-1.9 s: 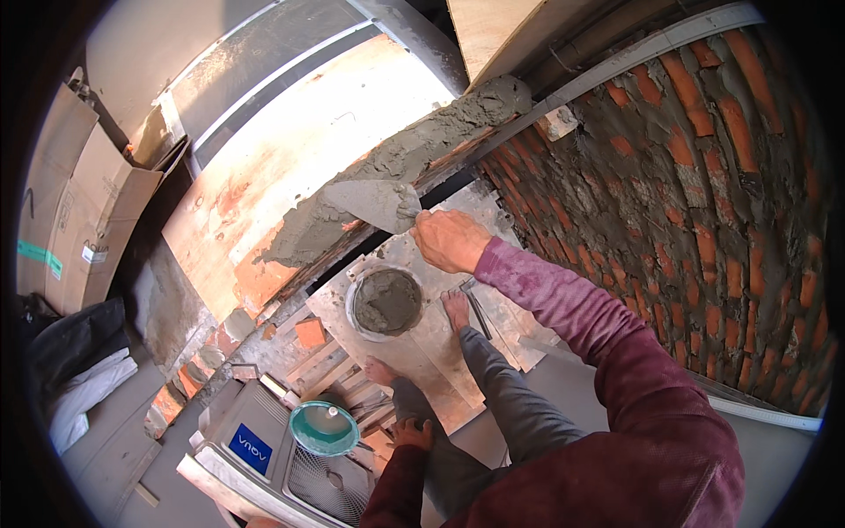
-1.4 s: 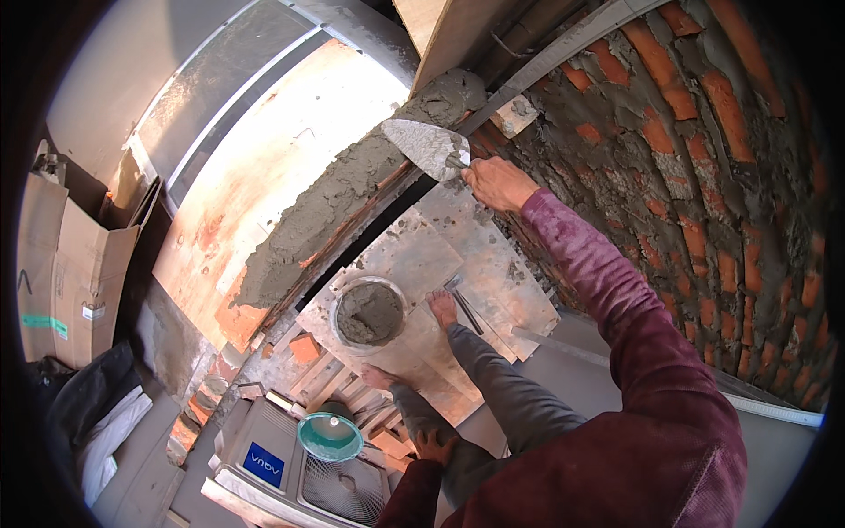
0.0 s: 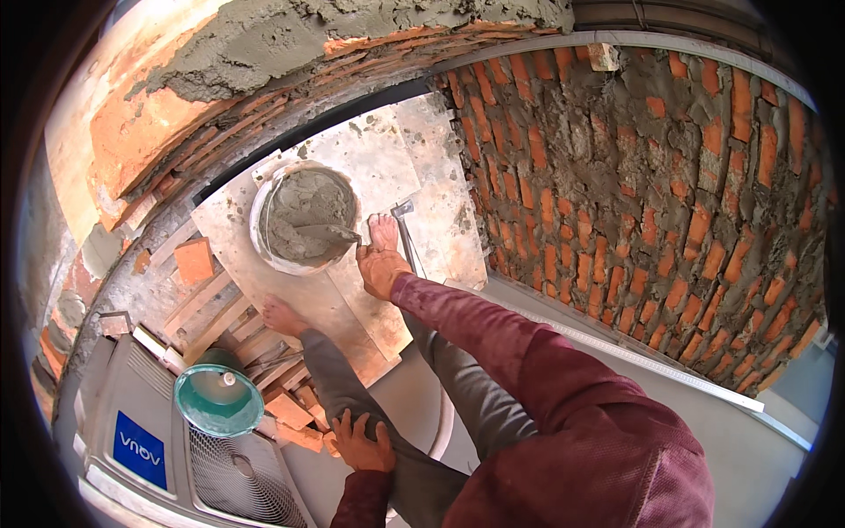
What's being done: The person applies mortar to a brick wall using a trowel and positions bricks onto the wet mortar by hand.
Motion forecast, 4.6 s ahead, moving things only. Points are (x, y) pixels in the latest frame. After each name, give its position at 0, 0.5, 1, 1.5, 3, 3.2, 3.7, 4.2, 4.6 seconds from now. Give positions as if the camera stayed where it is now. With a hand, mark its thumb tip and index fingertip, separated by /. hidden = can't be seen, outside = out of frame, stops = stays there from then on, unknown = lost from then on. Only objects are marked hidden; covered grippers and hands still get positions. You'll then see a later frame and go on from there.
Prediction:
steel trowel with wooden handle: (330, 235) (349, 190) (331, 224) (330, 232) (205, 42) (248, 66) (287, 48) (454, 24) (540, 31)
left hand: (383, 429)/(368, 419) (386, 426)/(372, 416) (387, 425)/(372, 414) (396, 423)/(381, 412) (388, 401)/(369, 393) (384, 401)/(365, 391) (375, 397)/(356, 388) (347, 403)/(328, 390) (399, 411)/(362, 395)
right hand: (359, 266)/(369, 249) (389, 218)/(394, 205) (351, 246)/(349, 238) (351, 258)/(354, 251) (343, 80)/(330, 33) (354, 158)/(358, 135) (380, 133)/(407, 126) (505, 86)/(517, 96) (585, 81)/(581, 82)

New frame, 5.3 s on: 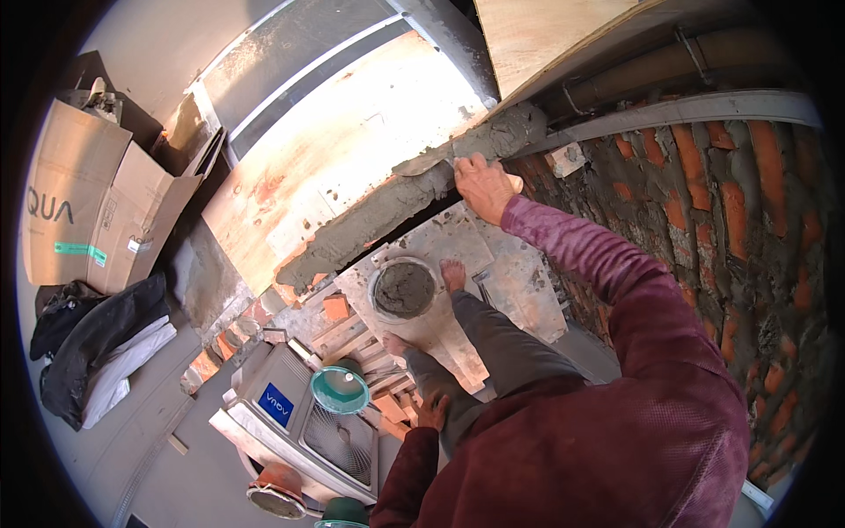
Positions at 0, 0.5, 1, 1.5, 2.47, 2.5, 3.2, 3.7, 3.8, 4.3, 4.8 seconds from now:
steel trowel with wooden handle: (433, 161) (458, 213) (411, 281) (412, 290) (422, 290) (424, 291) (484, 195) (510, 169) (501, 168) (488, 172) (521, 162)
left hand: (447, 397)/(438, 391) (443, 401)/(433, 393) (429, 418)/(414, 405) (425, 425)/(415, 411) (418, 422)/(409, 408) (417, 422)/(408, 409) (403, 403)/(394, 389) (413, 407)/(404, 393) (415, 407)/(407, 393) (423, 416)/(414, 399) (430, 408)/(422, 394)
right hand: (469, 186)/(468, 178) (499, 254)/(505, 246) (438, 294)/(434, 282) (437, 314)/(438, 304) (434, 308)/(439, 308) (437, 309)/(442, 309) (496, 223)/(478, 232) (511, 212)/(510, 225) (501, 207)/(498, 224) (478, 202)/(459, 205) (530, 195)/(538, 207)

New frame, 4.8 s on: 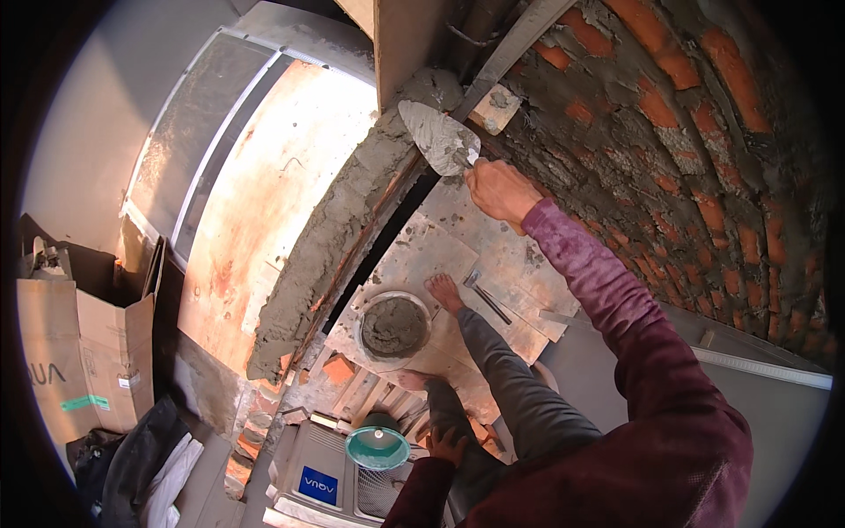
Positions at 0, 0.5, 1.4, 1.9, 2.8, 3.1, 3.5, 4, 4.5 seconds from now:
steel trowel with wooden handle: (441, 139) (417, 152) (363, 270) (395, 350) (397, 354) (408, 443) (347, 406) (536, 329) (526, 289)
dark-stained red brick: hidden hidden hidden hidden (449, 454) (414, 470) (346, 463) (417, 176) (425, 103)
left hand: (469, 441)/(457, 428) (470, 434)/(458, 423) (466, 449)/(451, 437) (480, 434)/(477, 430) (452, 461)/(447, 462) (403, 492)/(394, 476) (363, 479)/(340, 448) (426, 237)/(374, 156) (427, 146)/(415, 96)
right hand: (469, 173)/(486, 181) (452, 175)/(460, 198) (385, 284)/(369, 304) (418, 358)/(423, 365) (444, 375)/(439, 361) (417, 463)/(409, 439) (405, 484)/(399, 450) (528, 346)/(532, 347) (536, 346)/(545, 347)

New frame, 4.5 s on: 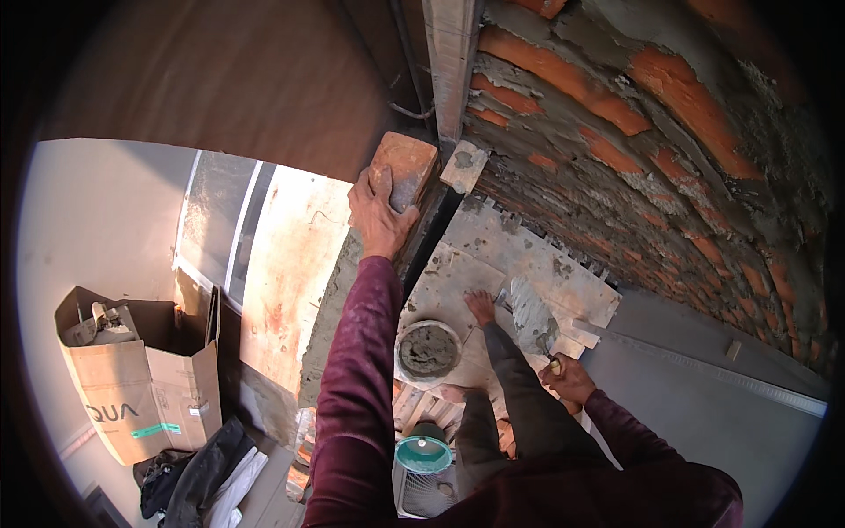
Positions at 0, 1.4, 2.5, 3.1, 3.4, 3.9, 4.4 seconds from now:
steel trowel with wooden handle: (533, 319) (613, 223) (440, 97) (468, 67) (426, 100) (442, 65) (443, 57)
left hand: (410, 212)/(388, 169) (417, 217)/(390, 174) (400, 216)/(363, 184) (401, 217)/(353, 183) stops
right hand: (542, 373)/(552, 374) (518, 284)/(529, 254) (389, 160)/(398, 142) (384, 138)/(396, 116) (385, 165)/(394, 146) (380, 140)/(390, 113) (380, 143)/(393, 123)

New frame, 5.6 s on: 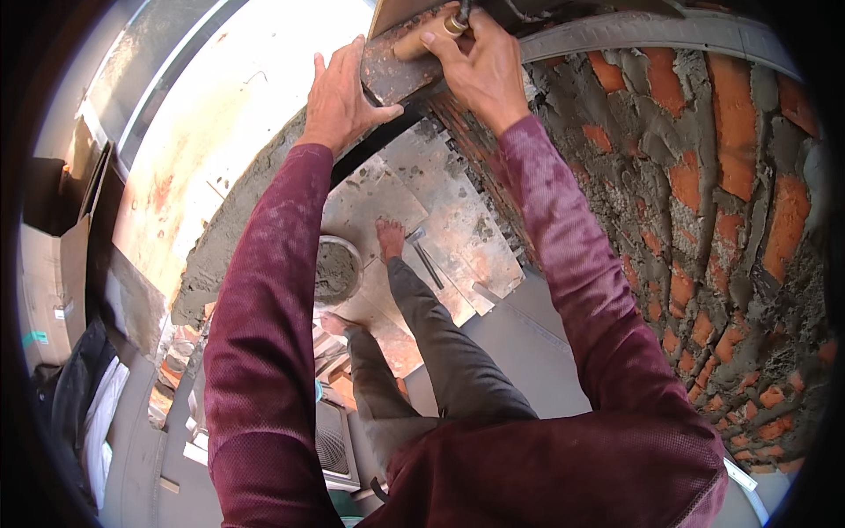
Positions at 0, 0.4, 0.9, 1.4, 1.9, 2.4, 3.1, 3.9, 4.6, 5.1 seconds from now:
steel trowel with wooden handle: (456, 21) (411, 181) (342, 184) (394, 142) (363, 271) (373, 299) (362, 323) (358, 320) (468, 227) (547, 101)
dark-stained red brick: (407, 66) (419, 51) (424, 49) stops
plain orange brick: hidden hidden hidden hidden (380, 379) (380, 379) (384, 379) (338, 399) (310, 113) (312, 128)
left hand: (396, 109)/(361, 37) (367, 107)/(382, 72) (372, 100)/(388, 68) (372, 362)/(361, 350) (405, 393)/(405, 396) (371, 407)/(360, 407) (393, 390)/(370, 376) (360, 452)/(319, 393) (306, 170)/(301, 95) (318, 176)/(320, 104)
right hand: (439, 39)/(450, 31) (420, 204)/(405, 220) (347, 181)/(332, 200) (399, 175)/(383, 193) (395, 300)/(399, 298) (409, 326)/(411, 319) (395, 366)/(398, 347) (358, 414)/(356, 371) (466, 301)/(471, 300) (480, 272)/(478, 246)

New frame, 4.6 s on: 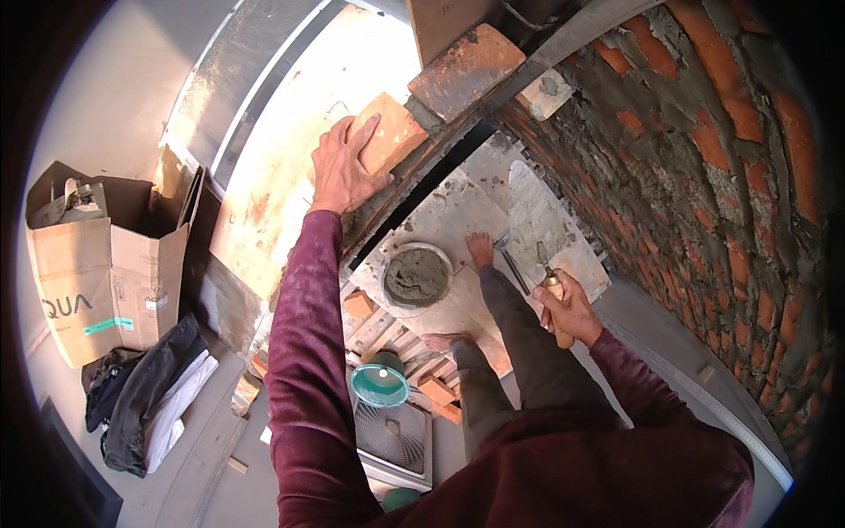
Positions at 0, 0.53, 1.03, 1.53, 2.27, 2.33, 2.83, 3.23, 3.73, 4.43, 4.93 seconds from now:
steel trowel with wooden handle: (535, 222) (551, 93) (363, 74) (411, 53) (401, 77) (401, 65) (465, 68) (413, 90) (313, 52) (333, 151) (311, 147)
plain orange brick: (387, 133) (390, 146) (393, 148) (392, 151) (387, 166) (387, 160) (389, 158) (385, 162) (387, 155) (400, 159) (392, 152)
left hand: (389, 179)/(376, 118) (401, 184)/(393, 124) (389, 184)/(349, 140) (399, 184)/(353, 139) (373, 188)/(346, 158) (373, 188)/(344, 156) (371, 188)/(339, 159) (371, 189)/(338, 159) (434, 213)/(406, 164) (435, 197)/(428, 156) (421, 200)/(418, 158)
right hand: (536, 290)/(542, 291) (523, 242)/(523, 223) (351, 113)/(354, 96) (387, 134)/(392, 120) (376, 148)/(384, 130) (376, 142)/(381, 123) (394, 135)/(393, 112) (384, 150)/(385, 131) (365, 75)/(392, 64) (370, 140)/(374, 132) (368, 91)/(365, 98)

